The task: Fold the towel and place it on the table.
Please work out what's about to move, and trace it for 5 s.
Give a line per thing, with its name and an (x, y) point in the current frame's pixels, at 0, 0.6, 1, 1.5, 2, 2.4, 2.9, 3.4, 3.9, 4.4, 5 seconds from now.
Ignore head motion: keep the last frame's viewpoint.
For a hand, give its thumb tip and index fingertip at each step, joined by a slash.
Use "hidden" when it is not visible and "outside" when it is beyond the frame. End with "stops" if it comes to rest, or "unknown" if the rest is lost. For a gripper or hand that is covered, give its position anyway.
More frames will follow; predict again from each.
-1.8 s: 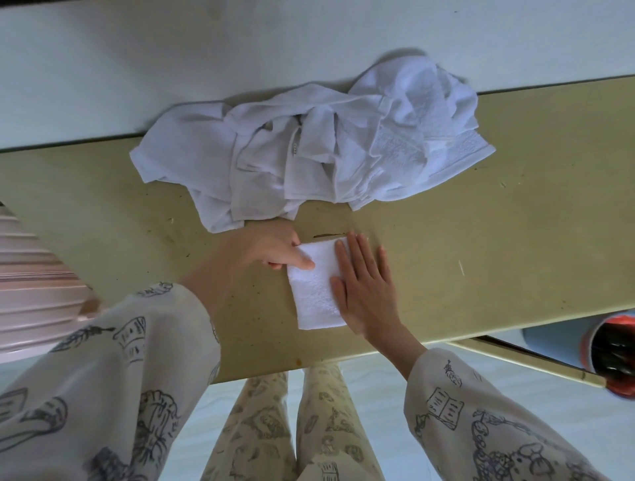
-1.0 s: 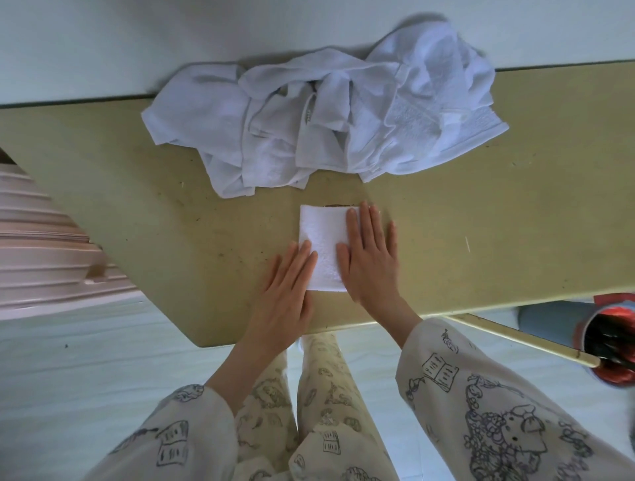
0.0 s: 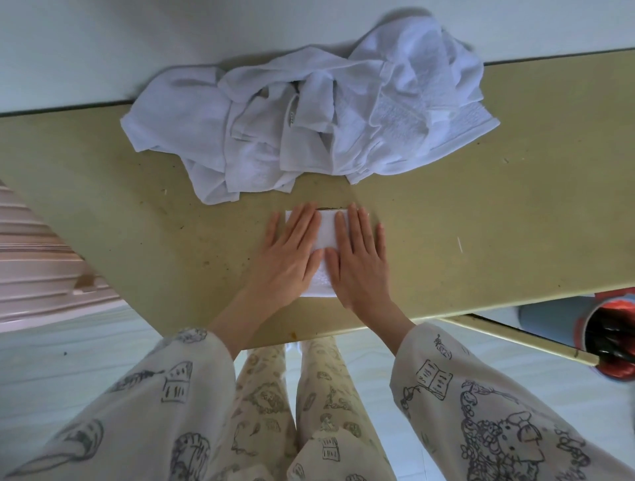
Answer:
white square towel: (323, 252) (325, 249) (313, 269) (291, 281) (271, 304) (154, 463) hidden hidden hidden hidden outside
left hand: (317, 249)/(310, 217) (310, 247)/(299, 216) (276, 275)/(276, 252) (250, 282)/(268, 265) (256, 283)/(247, 256) (217, 374)/(200, 349) unknown
right hand: (332, 246)/(345, 216) (337, 243)/(346, 213) (334, 251)/(358, 241) (328, 258)/(344, 247) (306, 270)/(304, 268) (245, 321)/(236, 323) outside unknown

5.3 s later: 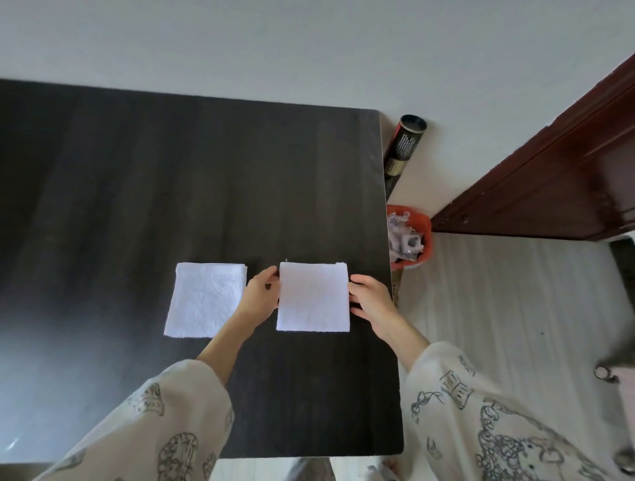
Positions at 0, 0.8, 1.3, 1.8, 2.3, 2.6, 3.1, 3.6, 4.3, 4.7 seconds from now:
white square towel: (314, 297) (406, 391) hidden hidden hidden hidden hidden hidden hidden hidden
left hand: (276, 280)/(283, 270) (541, 441)/(542, 433) outside outside outside outside outside outside outside outside
right hand: (347, 284)/(349, 274) outside outside outside outside outside outside unknown

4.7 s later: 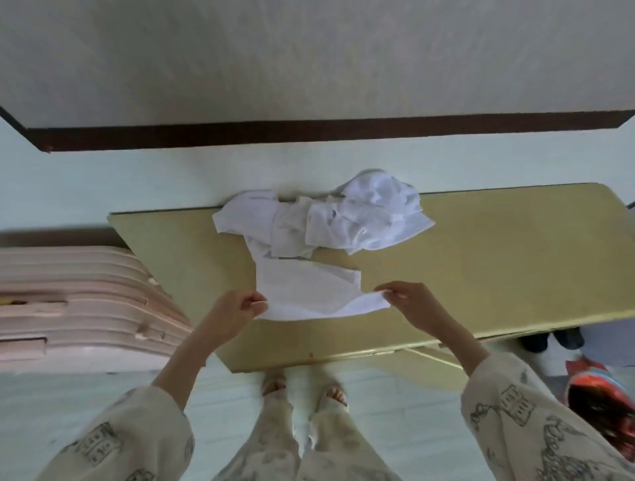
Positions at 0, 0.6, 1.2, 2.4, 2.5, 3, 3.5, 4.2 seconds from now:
white square towel: (313, 293) (313, 309) (313, 307) (311, 303) (311, 306) (312, 308) (306, 308) (302, 306)
left hand: (265, 303)/(267, 305) (261, 287)/(259, 289) (260, 283)/(256, 287) (299, 304)/(299, 290) (301, 307)/(298, 289) (301, 308)/(296, 288) (259, 299)/(247, 304) (260, 292)/(253, 293)
right hand: (386, 293)/(375, 290) (360, 282)/(356, 281) (357, 275)/(355, 277) (320, 296)/(319, 282) (317, 300)/(319, 283) (325, 302)/(330, 279) (309, 304)/(310, 284) (300, 304)/(304, 283)

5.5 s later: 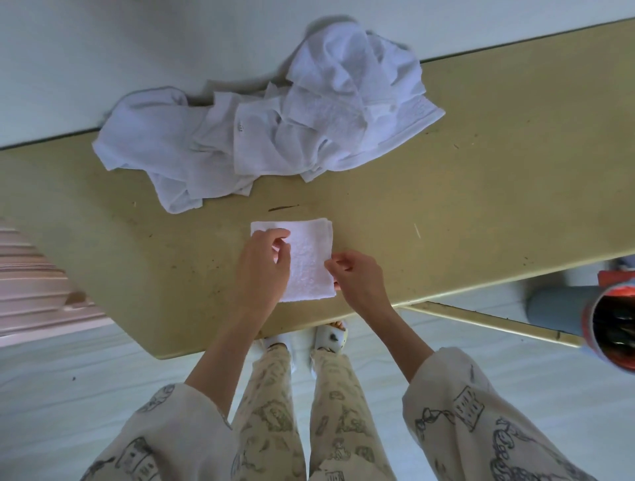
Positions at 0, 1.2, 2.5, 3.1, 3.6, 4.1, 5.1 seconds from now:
white square towel: (303, 260) (284, 260) (282, 257) (280, 263) (280, 261) (282, 262) (281, 289)
left hand: (284, 240)/(287, 229) (268, 306)/(259, 263) (253, 248)/(257, 223) (276, 241)/(262, 240) (259, 250)/(269, 232) (280, 280)/(265, 238) (262, 264)/(254, 280)
right hand: (329, 259)/(327, 257) (300, 258)/(306, 232) (296, 253)/(302, 225) (288, 255)/(295, 224) (288, 255)/(294, 225) (289, 260)/(296, 228) (290, 260)/(306, 250)

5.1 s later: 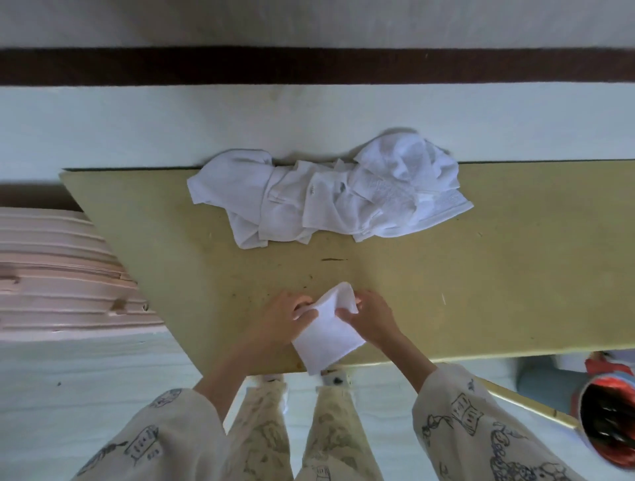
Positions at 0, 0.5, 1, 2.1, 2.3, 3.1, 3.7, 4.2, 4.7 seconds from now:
white square towel: (327, 330) (218, 424) hidden hidden hidden hidden hidden hidden hidden
left hand: (320, 307)/(308, 319) (166, 446)/(170, 424) unknown
right hand: (337, 306)/(349, 298) (215, 401)/(243, 407) unknown

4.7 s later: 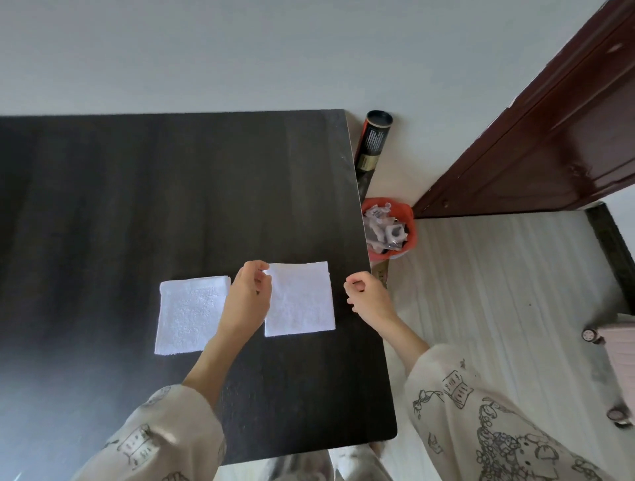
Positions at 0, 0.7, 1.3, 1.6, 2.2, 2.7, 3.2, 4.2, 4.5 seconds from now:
left hand: (266, 274)/(266, 264) outside outside outside outside outside outside outside outside
right hand: (345, 281)/(345, 278) outside outside outside outside outside outside unknown

